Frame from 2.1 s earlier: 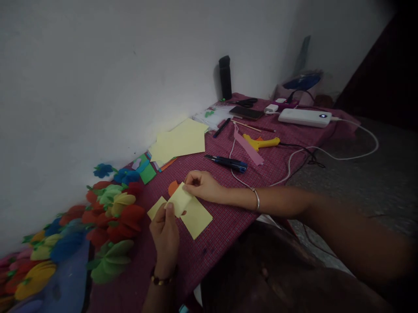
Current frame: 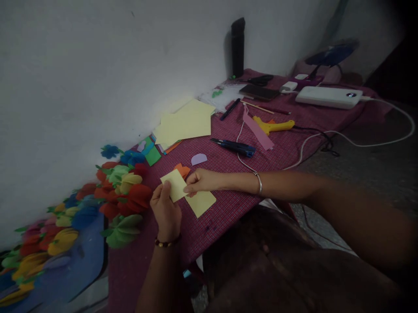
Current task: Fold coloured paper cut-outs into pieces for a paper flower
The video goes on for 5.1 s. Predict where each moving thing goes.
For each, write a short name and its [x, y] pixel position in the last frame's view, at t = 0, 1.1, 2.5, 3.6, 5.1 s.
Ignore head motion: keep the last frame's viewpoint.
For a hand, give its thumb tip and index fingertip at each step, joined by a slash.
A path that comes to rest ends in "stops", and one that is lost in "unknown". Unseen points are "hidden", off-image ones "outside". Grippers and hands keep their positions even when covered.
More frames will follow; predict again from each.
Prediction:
small yellow paper sheet: [174, 185] [186, 188] [171, 170] [161, 185] [161, 185]
small yellow paper sheet: [201, 202] [201, 202] [201, 202] [202, 198] [186, 185]
left hand: [168, 182]/[170, 191] [183, 183]/[184, 189] unknown
right hand: [184, 193]/[191, 195] [184, 173]/[194, 179] [187, 168]/[191, 171] [195, 184]/[190, 186] [188, 182]/[183, 181]

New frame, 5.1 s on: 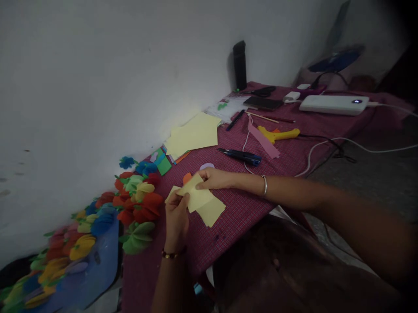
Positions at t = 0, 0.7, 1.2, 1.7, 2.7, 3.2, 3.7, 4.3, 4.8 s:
small yellow paper sheet: [195, 193] [196, 186] [197, 186] [189, 187] [192, 186] [191, 187] [191, 189] [199, 200] [199, 202]
left hand: [190, 194]/[187, 192] [187, 197]/[187, 195] [197, 203]/[190, 190] [191, 195]/[191, 198] [182, 193]/[177, 190] [182, 194]/[182, 195] [183, 194]/[182, 196] [196, 194]/[198, 196] [194, 194]/[197, 201]
right hand: [198, 190]/[193, 189] [199, 184]/[196, 183] [194, 177]/[198, 180] [193, 185]/[195, 183] [195, 182]/[201, 183] [194, 180]/[198, 179] [193, 179]/[199, 178] [195, 190]/[197, 185] [198, 208]/[201, 201]

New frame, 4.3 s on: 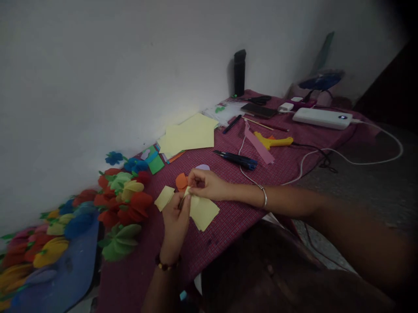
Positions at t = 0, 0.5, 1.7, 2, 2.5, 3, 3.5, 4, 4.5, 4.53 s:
small yellow paper sheet: [192, 203] [191, 205] [176, 193] [176, 194] [180, 195] [191, 194] [166, 191] stops
small yellow paper sheet: [206, 212] [206, 212] [206, 212] [206, 212] [206, 212] [206, 212] [206, 212] [206, 212] [201, 203] [201, 203]
left hand: [190, 196]/[191, 198] [188, 196]/[191, 204] [170, 192]/[173, 199] [169, 192]/[173, 199] [177, 192]/[178, 198] [178, 196]/[182, 190] [198, 205]/[202, 206] [201, 216]/[200, 205] [192, 207]/[194, 210] [190, 207]/[192, 209]
right hand: [190, 192]/[192, 186] [192, 211]/[194, 204] [181, 207]/[192, 206] [182, 196]/[189, 196] [189, 174]/[198, 178] [192, 190]/[201, 190] [165, 183]/[170, 187] [194, 180]/[190, 183] [195, 181]/[194, 185] [194, 179]/[196, 184]

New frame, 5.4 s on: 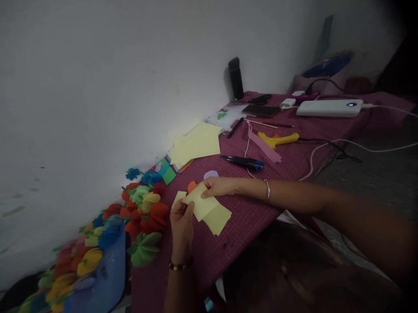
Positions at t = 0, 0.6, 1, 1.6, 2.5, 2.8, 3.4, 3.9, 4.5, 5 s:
small yellow paper sheet: [201, 201] [192, 190] [194, 195] [193, 198] [196, 200] [196, 201] [200, 205] [197, 202] [199, 201] [190, 189]
left hand: [194, 203]/[193, 201] [191, 204]/[191, 203] [188, 203]/[187, 205] [186, 203]/[186, 209] [185, 203]/[185, 204] [185, 202]/[184, 205] [191, 203]/[191, 204] [200, 203]/[198, 202] [194, 202]/[196, 219] [196, 200]/[201, 211]
right hand: [203, 201]/[199, 201] [199, 195]/[201, 198] [197, 194]/[199, 196] [200, 198]/[200, 201] [194, 195]/[194, 195] [194, 195]/[196, 198] [199, 203]/[207, 203] [198, 197]/[207, 199] [198, 196]/[208, 197] [194, 205]/[198, 199]

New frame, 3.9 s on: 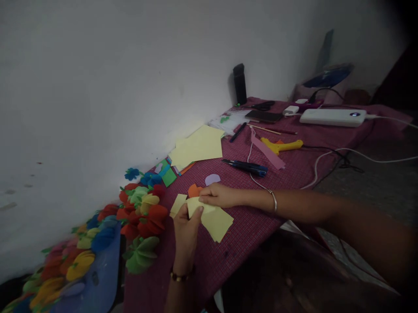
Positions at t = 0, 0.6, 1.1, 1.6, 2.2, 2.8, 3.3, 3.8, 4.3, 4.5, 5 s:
small yellow paper sheet: [199, 206] [202, 204] [191, 192] [194, 193] [195, 199] [180, 206] stops
small yellow paper sheet: [218, 223] [218, 223] [218, 223] [218, 223] [218, 223] [218, 223] [218, 223] [216, 217] [215, 217] [215, 216] [205, 197]
left hand: [202, 207]/[199, 206] [196, 206]/[197, 224] [198, 204]/[202, 215] [202, 207]/[206, 216] [204, 207]/[203, 214] [177, 208]/[173, 217] [212, 226]/[210, 222] [204, 218]/[204, 219] [204, 222]/[206, 225] [203, 222]/[204, 225] [188, 205]/[180, 200]
right hand: [200, 200]/[209, 203] [200, 199]/[210, 201] [196, 208]/[200, 202] [199, 182]/[206, 182] [201, 206]/[203, 202] [207, 203]/[207, 204] [213, 204]/[206, 209] [206, 191]/[211, 197] [207, 195]/[210, 198] [206, 194]/[211, 198] [203, 203]/[203, 201]

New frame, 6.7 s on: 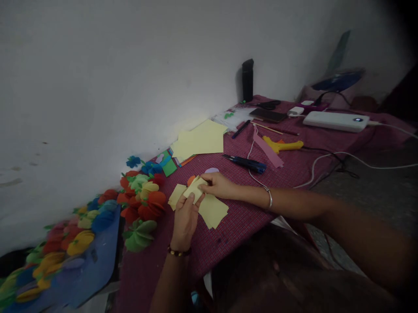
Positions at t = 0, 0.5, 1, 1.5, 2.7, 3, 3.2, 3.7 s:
small yellow paper sheet: [195, 189] [195, 190] [195, 190] [195, 190] [201, 204] [202, 202] [200, 201] [195, 196]
left hand: [194, 193]/[192, 188] [194, 192]/[194, 189] [192, 191]/[193, 188] [191, 190]/[192, 190] [198, 194]/[199, 201] [199, 193]/[201, 200] [196, 193]/[198, 197] [189, 192]/[191, 197]
right hand: [200, 188]/[203, 189] [200, 188]/[203, 189] [201, 188]/[204, 190] [200, 182]/[204, 182] [197, 193]/[199, 189] [198, 203]/[204, 199] [197, 197]/[209, 193] [193, 202]/[200, 205]

